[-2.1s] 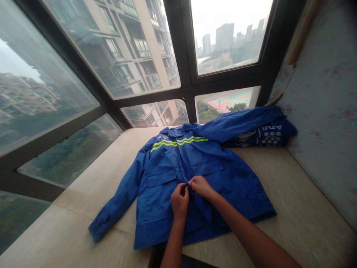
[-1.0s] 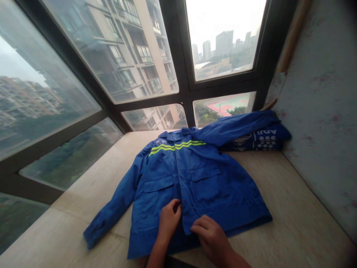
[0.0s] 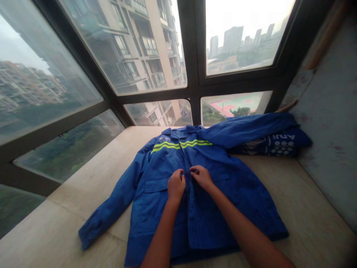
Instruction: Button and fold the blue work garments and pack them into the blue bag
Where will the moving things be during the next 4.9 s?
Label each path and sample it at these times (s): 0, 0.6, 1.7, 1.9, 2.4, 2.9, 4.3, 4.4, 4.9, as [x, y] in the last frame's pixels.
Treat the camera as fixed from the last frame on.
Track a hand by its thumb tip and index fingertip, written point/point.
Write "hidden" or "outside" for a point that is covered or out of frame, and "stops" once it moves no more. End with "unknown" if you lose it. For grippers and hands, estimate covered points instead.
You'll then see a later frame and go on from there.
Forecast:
right hand: [192, 173]/[189, 170] [196, 173]/[190, 173] [186, 179]/[182, 175] [186, 180]/[181, 178] [188, 173]/[185, 171] [187, 173]/[184, 173] [187, 174]/[184, 175] stops

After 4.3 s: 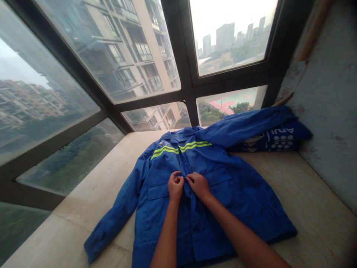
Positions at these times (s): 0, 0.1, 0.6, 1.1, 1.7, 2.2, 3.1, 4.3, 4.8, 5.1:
blue work jacket with reflective stripes: [187, 185] [187, 186] [188, 186] [189, 186] [189, 186] [190, 185] [186, 193] stops
left hand: [183, 177]/[180, 173] [183, 177]/[181, 173] [185, 178]/[183, 174] [185, 179]/[184, 174] [185, 178]/[184, 174] [187, 180]/[186, 172] [178, 167]/[180, 163] [181, 170]/[183, 168] [181, 169]/[183, 169] [183, 167]/[183, 170]
right hand: [188, 177]/[186, 178] [188, 177]/[186, 178] [188, 179]/[187, 179] [187, 180]/[186, 180] [189, 178]/[188, 180] [189, 175]/[188, 176] [184, 173]/[183, 167] [186, 169]/[183, 167] [185, 172]/[183, 168] [185, 173]/[183, 169]

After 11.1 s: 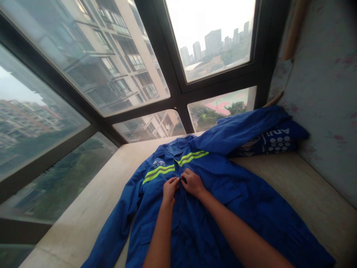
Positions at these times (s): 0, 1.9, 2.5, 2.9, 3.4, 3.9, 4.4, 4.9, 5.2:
left hand: [181, 178]/[179, 178] [179, 174]/[178, 181] [180, 182]/[182, 180] [179, 182]/[182, 180] [180, 183]/[182, 181] [180, 178]/[181, 184] [179, 180]/[181, 186] [178, 179]/[181, 184] [179, 180]/[181, 182]

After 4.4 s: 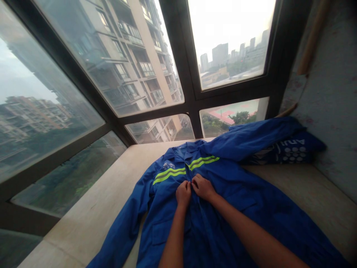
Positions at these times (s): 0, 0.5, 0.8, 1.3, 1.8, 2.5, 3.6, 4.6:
left hand: [189, 182]/[191, 188] [189, 181]/[191, 187] [189, 182]/[191, 185] [191, 184]/[192, 185] [191, 185]/[191, 186] [188, 181]/[190, 184] [189, 166]/[187, 165] [184, 171]/[185, 170]
right hand: [193, 184]/[192, 184] [191, 181]/[192, 182] [190, 179]/[191, 182] [191, 179]/[191, 181] [192, 179]/[191, 182] [194, 183]/[190, 182] [196, 179]/[193, 179] [191, 172]/[188, 168]

